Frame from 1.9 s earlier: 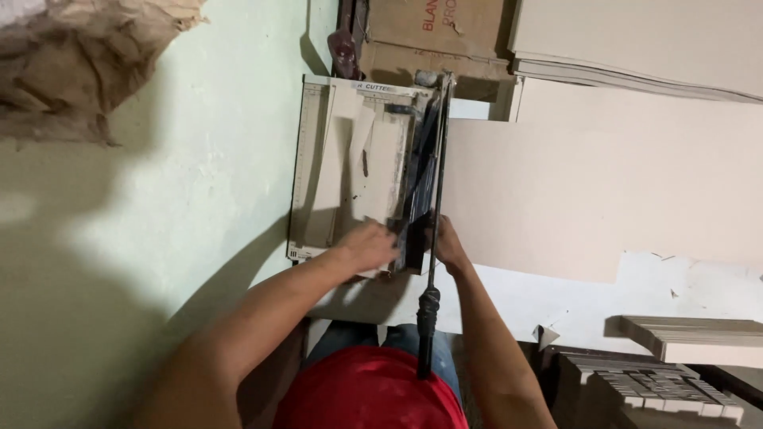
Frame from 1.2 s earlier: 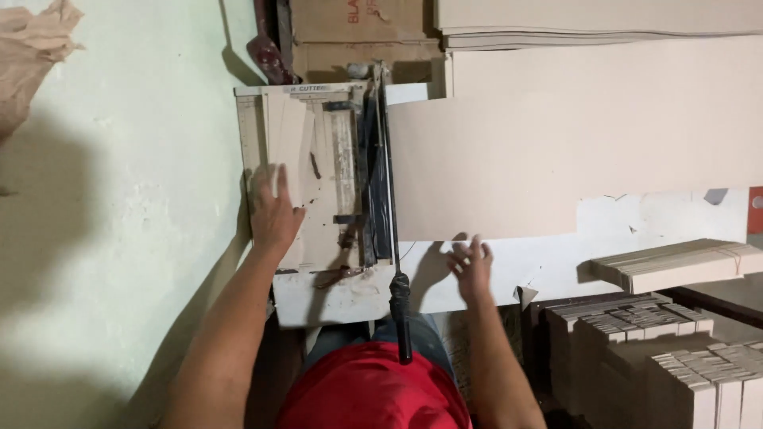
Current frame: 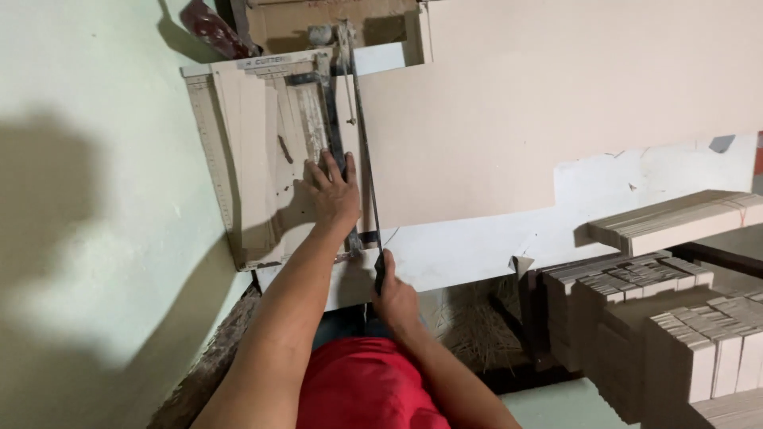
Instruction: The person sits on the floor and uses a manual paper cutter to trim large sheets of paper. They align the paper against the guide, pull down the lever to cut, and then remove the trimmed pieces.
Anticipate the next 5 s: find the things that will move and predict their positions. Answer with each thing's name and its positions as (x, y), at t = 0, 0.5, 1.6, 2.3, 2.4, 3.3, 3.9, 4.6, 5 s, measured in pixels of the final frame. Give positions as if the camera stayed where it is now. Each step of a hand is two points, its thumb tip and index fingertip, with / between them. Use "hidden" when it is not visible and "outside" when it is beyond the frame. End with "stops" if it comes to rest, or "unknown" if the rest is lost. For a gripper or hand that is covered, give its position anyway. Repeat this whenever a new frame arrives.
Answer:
paper cutter lever with black handle: (376, 214) (380, 230) (377, 227) (378, 227) (379, 230) (380, 227) (380, 227) (374, 202) (380, 227)
beige paper sheet: (453, 141) (459, 147) (434, 145) (449, 145) (449, 145) (437, 163) (425, 143) (439, 144) (439, 144)
beige paper strip: hidden (351, 149) (251, 156) (251, 156) (251, 156) hidden hidden hidden hidden
beige paper strip: hidden hidden hidden (351, 150) (354, 148) (251, 152) (246, 148) stops
left hand: (357, 212)/(347, 160) (345, 223)/(359, 210) (358, 216)/(348, 158) (357, 203)/(365, 177) (347, 190)/(358, 186) (266, 179)/(237, 148) (358, 209)/(350, 156) (357, 208)/(349, 154) (370, 238)/(370, 237)
right hand: (377, 290)/(389, 252) (398, 271)/(401, 253) (405, 237)/(407, 245) (369, 303)/(396, 258) (391, 288)/(400, 255) (432, 233)/(432, 242) (398, 240)/(403, 239) (380, 280)/(388, 245) (401, 274)/(399, 255)

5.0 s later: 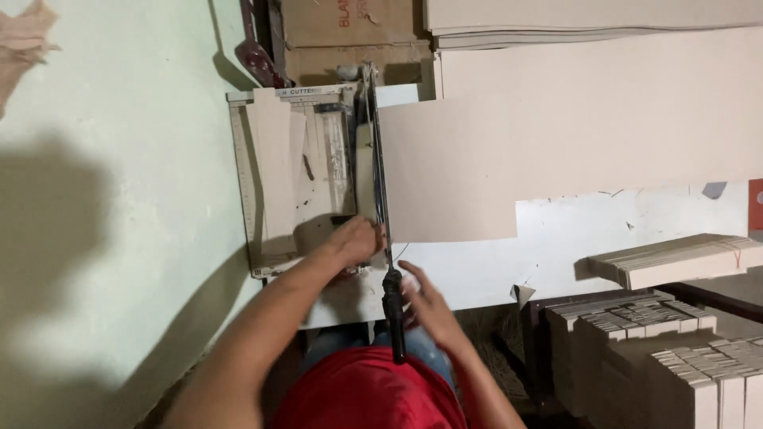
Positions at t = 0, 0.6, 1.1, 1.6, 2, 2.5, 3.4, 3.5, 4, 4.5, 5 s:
beige paper sheet: (447, 170) (445, 190) (428, 166) (431, 167) (439, 163) (438, 167) (419, 164) (420, 165) (427, 160) (428, 169) (407, 169)
beige paper strip: (366, 179) (278, 163) (272, 155) (272, 155) (272, 155) hidden hidden hidden hidden hidden hidden
beige paper strip: hidden hidden hidden hidden (370, 164) (275, 163) (274, 164) (274, 164) (274, 164) hidden hidden
beige paper strip: hidden hidden hidden hidden hidden hidden hidden hidden (369, 162) (280, 169) (278, 168)
left hand: (377, 250)/(377, 249) (310, 208)/(285, 163) (368, 215)/(359, 164) (368, 228)/(365, 173) (380, 215)/(384, 193) (294, 227)/(294, 223) (369, 228)/(365, 177) (370, 229)/(365, 175) (382, 219)/(379, 202) (289, 239)/(292, 235) (380, 227)/(365, 177)
right hand: (405, 280)/(404, 266) (447, 253)/(444, 259) (420, 232)/(413, 245) (372, 301)/(393, 263) (378, 307)/(407, 268) (449, 231)/(449, 239) (372, 283)/(393, 252) (368, 299)/(395, 260) (383, 293)/(407, 263) (445, 231)/(443, 239) (420, 231)/(414, 244)

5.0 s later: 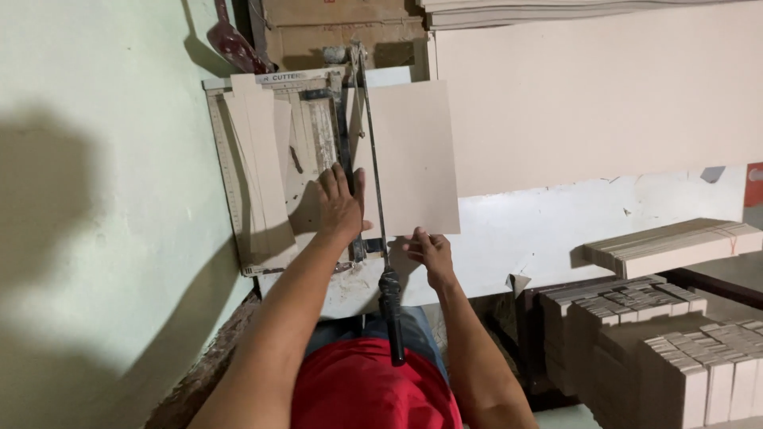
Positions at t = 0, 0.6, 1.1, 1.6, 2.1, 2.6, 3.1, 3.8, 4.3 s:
paper cutter lever with black handle: (383, 235) (381, 212) (385, 236) (385, 236) (385, 236) (384, 221) (387, 235) stops
beige paper sheet: (403, 160) (416, 156) (416, 156) (397, 171) (398, 165) (406, 169) (406, 169) (406, 170) (413, 194)
beige paper strip: hidden (363, 156) (339, 171) (289, 166) (289, 166) (289, 166) (289, 166) hidden hidden
beige paper strip: hidden hidden hidden hidden hidden (365, 165) (367, 168) (288, 165) (273, 156)
left hand: (375, 222)/(359, 171) (365, 223)/(358, 171) (353, 236)/(349, 242) (335, 226)/(343, 206) (367, 221)/(356, 178) (369, 222)/(360, 168) (365, 185)/(354, 173) (317, 194)/(278, 154) (274, 178)/(250, 150)
right hand: (417, 225)/(411, 237) (388, 291)/(395, 255) (426, 240)/(431, 242) (418, 237)/(413, 246) (398, 257)/(405, 249) (383, 293)/(395, 261) (379, 305)/(402, 264) (419, 218)/(437, 202) (440, 237)/(440, 225)

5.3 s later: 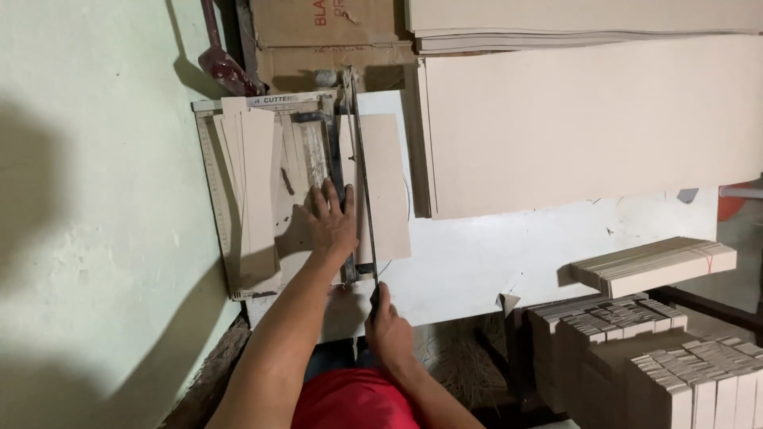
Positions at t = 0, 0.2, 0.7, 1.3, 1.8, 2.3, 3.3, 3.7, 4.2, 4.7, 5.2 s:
paper cutter lever with black handle: (372, 244) (372, 234) (376, 250) (373, 261) stops
beige paper sheet: (380, 187) (390, 184) (390, 184) (391, 183) (387, 180) (364, 190) (377, 186) (378, 184) (378, 192) (354, 193) (354, 193)
beige paper strip: hidden (353, 181) (355, 180) (253, 181) (254, 183) (254, 183) (254, 183) (254, 183) (254, 183) hidden hidden
beige paper strip: hidden hidden hidden hidden hidden hidden (349, 181) (324, 203) (292, 209) (260, 189) (259, 184)
left hand: (355, 241)/(350, 184) (355, 240)/(350, 184) (375, 232)/(370, 208) (271, 252)/(271, 251) (301, 260)/(303, 250) (358, 250)/(348, 200) (362, 251)/(364, 221) (325, 276)/(326, 276) (292, 289)/(292, 296) (262, 261)/(270, 243) (352, 245)/(345, 198)
right hand: (371, 315)/(384, 281) (372, 309)/(385, 278) (368, 318)/(391, 280) (378, 227)/(382, 217) (400, 234)/(409, 223) (380, 230)/(382, 230) (359, 339)/(384, 293) (378, 229)/(396, 218) (380, 222)/(391, 207) (373, 223)/(372, 211) (369, 230)/(369, 222)

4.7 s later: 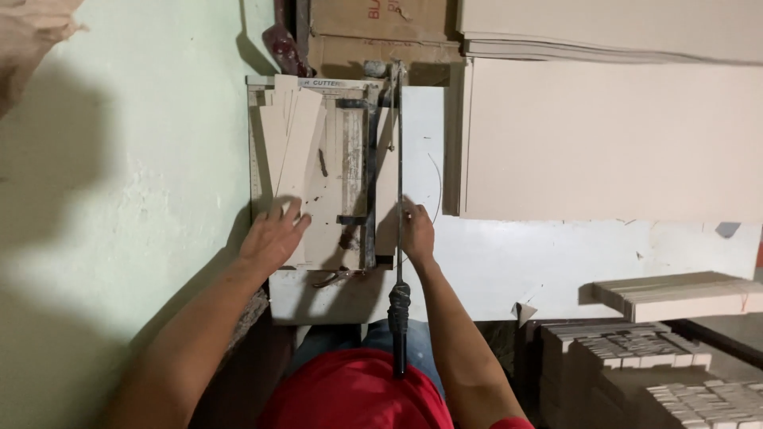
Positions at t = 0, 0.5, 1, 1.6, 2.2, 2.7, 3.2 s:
beige paper sheet: (387, 181) (388, 180) (387, 175) (388, 180) (366, 216) (259, 194) (296, 153)
left hand: (293, 234)/(303, 217) (380, 230)/(379, 184) (375, 225)/(381, 175) (392, 240)/(391, 230) (343, 245)/(357, 236) (224, 160)/(224, 142) (325, 156)/(259, 131)
right hand: (402, 212)/(402, 201) (397, 219)/(397, 211) (383, 314)/(406, 277) (397, 336)/(416, 288) (495, 358)/(500, 351) (502, 341)/(507, 329) (502, 361)/(507, 355)

